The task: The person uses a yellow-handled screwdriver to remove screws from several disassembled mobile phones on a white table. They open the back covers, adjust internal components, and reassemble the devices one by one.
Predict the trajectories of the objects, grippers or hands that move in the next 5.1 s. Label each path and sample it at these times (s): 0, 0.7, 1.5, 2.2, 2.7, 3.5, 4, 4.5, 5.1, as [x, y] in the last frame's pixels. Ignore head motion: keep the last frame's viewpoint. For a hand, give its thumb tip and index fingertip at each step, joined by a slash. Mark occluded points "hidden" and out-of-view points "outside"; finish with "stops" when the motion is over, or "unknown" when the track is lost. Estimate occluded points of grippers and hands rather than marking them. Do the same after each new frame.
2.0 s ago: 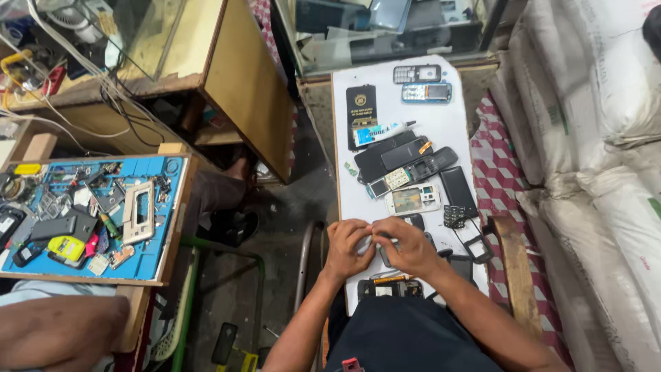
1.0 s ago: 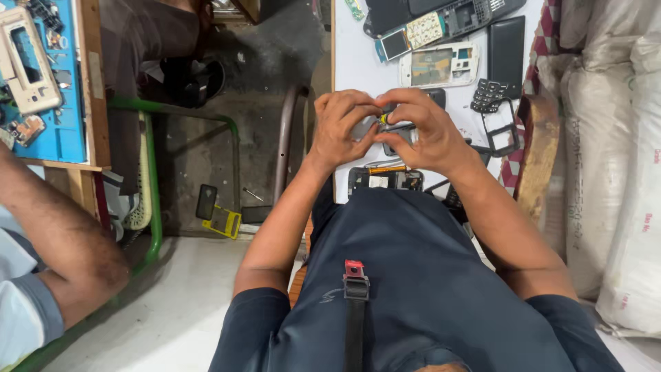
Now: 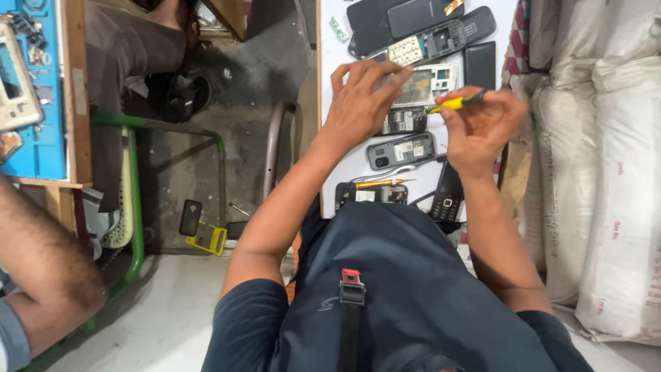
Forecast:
yellow-handled screwdriver: [454, 102] [463, 115] [451, 115] [504, 64] [497, 86] [457, 141] [454, 72] [458, 58] [471, 144]
black phone with open back: [403, 121] [385, 124] [379, 127] hidden hidden [386, 164] [357, 133] [377, 133] [401, 133]
grey phone with open back: [401, 151] [401, 151] [401, 151] [401, 151] [401, 151] [401, 151] [393, 138] [394, 94] [401, 111]
white phone frame: [423, 84] [423, 84] [423, 84] [423, 84] [423, 84] [423, 84] [412, 83] [420, 46] hidden
phone board with white keypad and screen: [398, 54] [398, 54] [398, 54] [398, 54] [398, 54] [398, 54] [380, 64] hidden hidden
long black rectangular cover: [479, 66] [479, 66] [479, 66] [479, 66] [479, 66] [479, 66] [470, 59] [453, 97] [462, 99]
left hand: [396, 95]/[410, 71] [370, 142]/[365, 108] [366, 144]/[362, 113] unknown
right hand: [445, 107]/[488, 94] [452, 119]/[494, 112] [441, 120]/[482, 108] [482, 62]/[495, 39] [470, 96]/[493, 70] [452, 149]/[448, 130] [406, 119]/[423, 71] [425, 73]/[453, 36] [464, 143]/[469, 121]

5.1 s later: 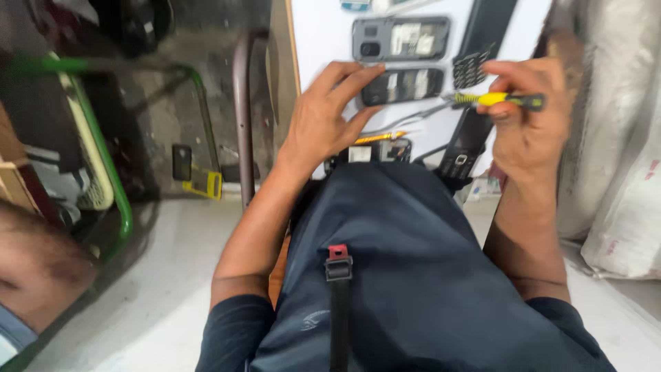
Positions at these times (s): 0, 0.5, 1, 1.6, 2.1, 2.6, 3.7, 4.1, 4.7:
yellow-handled screwdriver: [496, 99] [439, 105] [409, 94] [407, 92] [381, 103] [387, 95] hidden hidden hidden
black phone with open back: [403, 85] [407, 90] [397, 94] [396, 94] [385, 94] [393, 93] [396, 93] [398, 94] [401, 91]
left hand: [377, 109]/[380, 67] [379, 122]/[374, 75] [379, 119]/[371, 76] [379, 119]/[369, 79] [377, 114]/[372, 78] [375, 118]/[371, 82] [388, 110]/[383, 70] [386, 109]/[380, 76] [384, 108]/[378, 74]
right hand: [486, 99]/[497, 66] [428, 108]/[479, 107] [401, 101]/[442, 95] [400, 99]/[439, 92] [368, 112]/[395, 120] [392, 106]/[403, 101] [389, 98]/[390, 87] [388, 105]/[392, 87] [383, 108]/[394, 92]

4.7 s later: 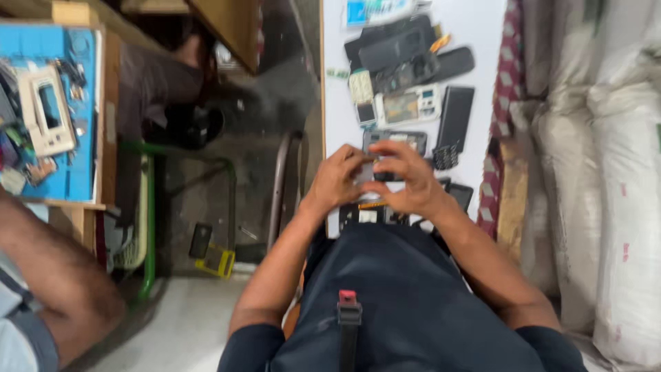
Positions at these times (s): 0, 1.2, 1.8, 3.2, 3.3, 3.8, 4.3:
yellow-handled screwdriver: hidden [399, 151] [391, 160] [376, 169] [375, 170] [380, 168] [382, 161]
right hand: [375, 179]/[382, 166] [394, 159]/[416, 144] [386, 166]/[398, 156] [379, 176]/[378, 174] [380, 179]/[381, 174] [375, 173]/[385, 165] [381, 168]/[389, 158]

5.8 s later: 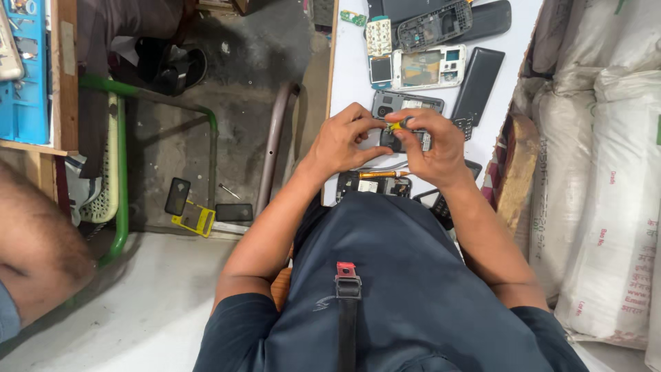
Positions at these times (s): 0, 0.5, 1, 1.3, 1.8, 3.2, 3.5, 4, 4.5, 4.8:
yellow-handled screwdriver: [398, 125] [423, 119] [418, 121] [416, 125] [469, 126] [450, 110] [440, 90] [446, 91] [436, 82] [442, 67]
black phone with open back: [406, 141] [408, 139] [408, 139] [408, 141] [412, 140] [406, 126] [402, 136] stops
white phone frame: [430, 67] [430, 67] [430, 67] [430, 67] [430, 67] [430, 67] [430, 67] [430, 67] [424, 93] [419, 82]
phone board with white keypad and screen: [380, 52] [380, 52] [380, 52] [380, 52] [380, 52] [380, 52] [386, 89] [402, 71] [437, 54] [427, 44]
dark grey phone housing: [434, 26] [434, 26] [434, 26] [434, 26] [434, 26] [434, 26] [434, 26] [434, 26] [434, 26] [459, 38]
dark smartphone back cover: [415, 7] [415, 7] [415, 7] [415, 7] [415, 7] [415, 7] [415, 7] [415, 7] [415, 7] [413, 22]
left hand: [390, 153]/[384, 125] [390, 152]/[385, 124] [390, 148]/[386, 126] [390, 147]/[384, 127] [390, 159]/[389, 128] [378, 145]/[376, 110] [353, 113]/[370, 93] [374, 83]/[375, 68] [414, 69]/[415, 42] [393, 104]/[397, 49]
right hand: [393, 133]/[410, 121] [413, 125]/[444, 113] [411, 128]/[441, 116] [411, 132]/[440, 122] [459, 130]/[501, 122] [447, 133]/[441, 123] [433, 116]/[434, 104] [429, 104]/[431, 97] [427, 104]/[432, 95] [429, 91]/[433, 82]

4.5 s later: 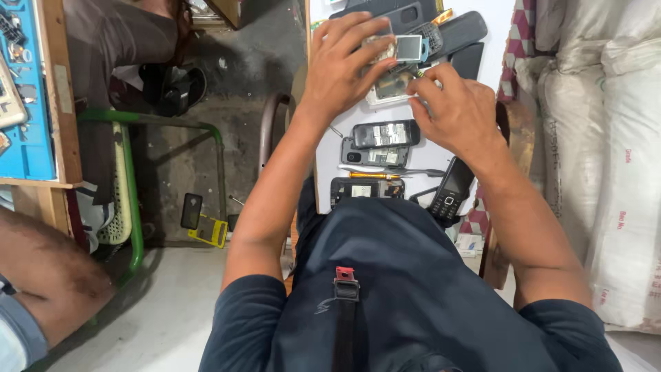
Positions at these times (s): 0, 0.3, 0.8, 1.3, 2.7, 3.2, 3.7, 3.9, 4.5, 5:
yellow-handled screwdriver: [418, 72] [423, 56] [468, 69] [503, 7] [461, 91] [438, 110] [425, 117] [418, 125] [402, 131] [441, 104]
black phone with open back: [386, 133] [386, 133] [386, 133] [386, 133] [394, 120] [394, 115] [392, 119] stops
white phone frame: [393, 88] [390, 77] [399, 68] [398, 66] [413, 87] stops
phone board with white keypad and screen: [398, 49] [390, 39] [396, 30] [393, 30] [398, 68] stops
dark grey phone housing: [429, 39] [419, 29] [421, 26] [420, 26] [433, 64] stops
rounded black back cover: [461, 31] [461, 31] [461, 37] [479, 11] [407, 22] stops
dark smartphone back cover: [398, 17] [377, 17] [382, 12] [382, 10] [381, 47] stops
left hand: [394, 62]/[391, 35] [379, 99]/[375, 44] [379, 94]/[378, 34] [378, 99]/[374, 37] [373, 139]/[368, 102] [375, 132]/[369, 96] [365, 131]/[374, 106] [366, 128]/[374, 110] [358, 129]/[372, 112] [373, 142]/[369, 111]
right hand: [413, 96]/[415, 87] [414, 82]/[415, 73] [445, 77]/[449, 62] [479, 45]/[476, 37] [453, 99]/[489, 67] [425, 119]/[467, 99] [414, 125]/[453, 113] [406, 132]/[441, 120] [395, 137]/[428, 125] [425, 109]/[474, 93]

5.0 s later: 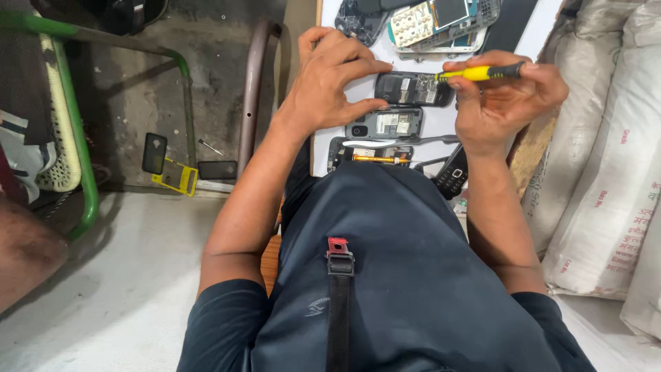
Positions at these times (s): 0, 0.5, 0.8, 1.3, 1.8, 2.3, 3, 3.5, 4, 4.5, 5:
yellow-handled screwdriver: [477, 73] [475, 77] [497, 99] [503, 112] [505, 101] [524, 103] [480, 146] [462, 168] [480, 171] [465, 194] [451, 195]
black phone with open back: [414, 89] [414, 91] [415, 90] [415, 90] [416, 91] [407, 91] [377, 132] [373, 98] [372, 95] [375, 97] [379, 96]
left hand: [384, 108]/[386, 70] [376, 105]/[386, 72] [374, 104]/[384, 73] [375, 104]/[384, 72] [381, 108]/[387, 73] [377, 103]/[378, 76] [405, 107]/[400, 69] [387, 68]/[356, 27] [401, 85]/[351, 39] [405, 85]/[354, 40] [404, 96]/[348, 47]
right hand: [454, 77]/[523, 66] [455, 79]/[520, 69] [476, 96]/[543, 97] [479, 108]/[541, 117] [478, 98]/[544, 107] [505, 109]/[542, 82] [440, 160]/[438, 152] [424, 151]/[427, 141] [428, 154]/[437, 143] [420, 151]/[438, 146] [415, 137]/[432, 144]

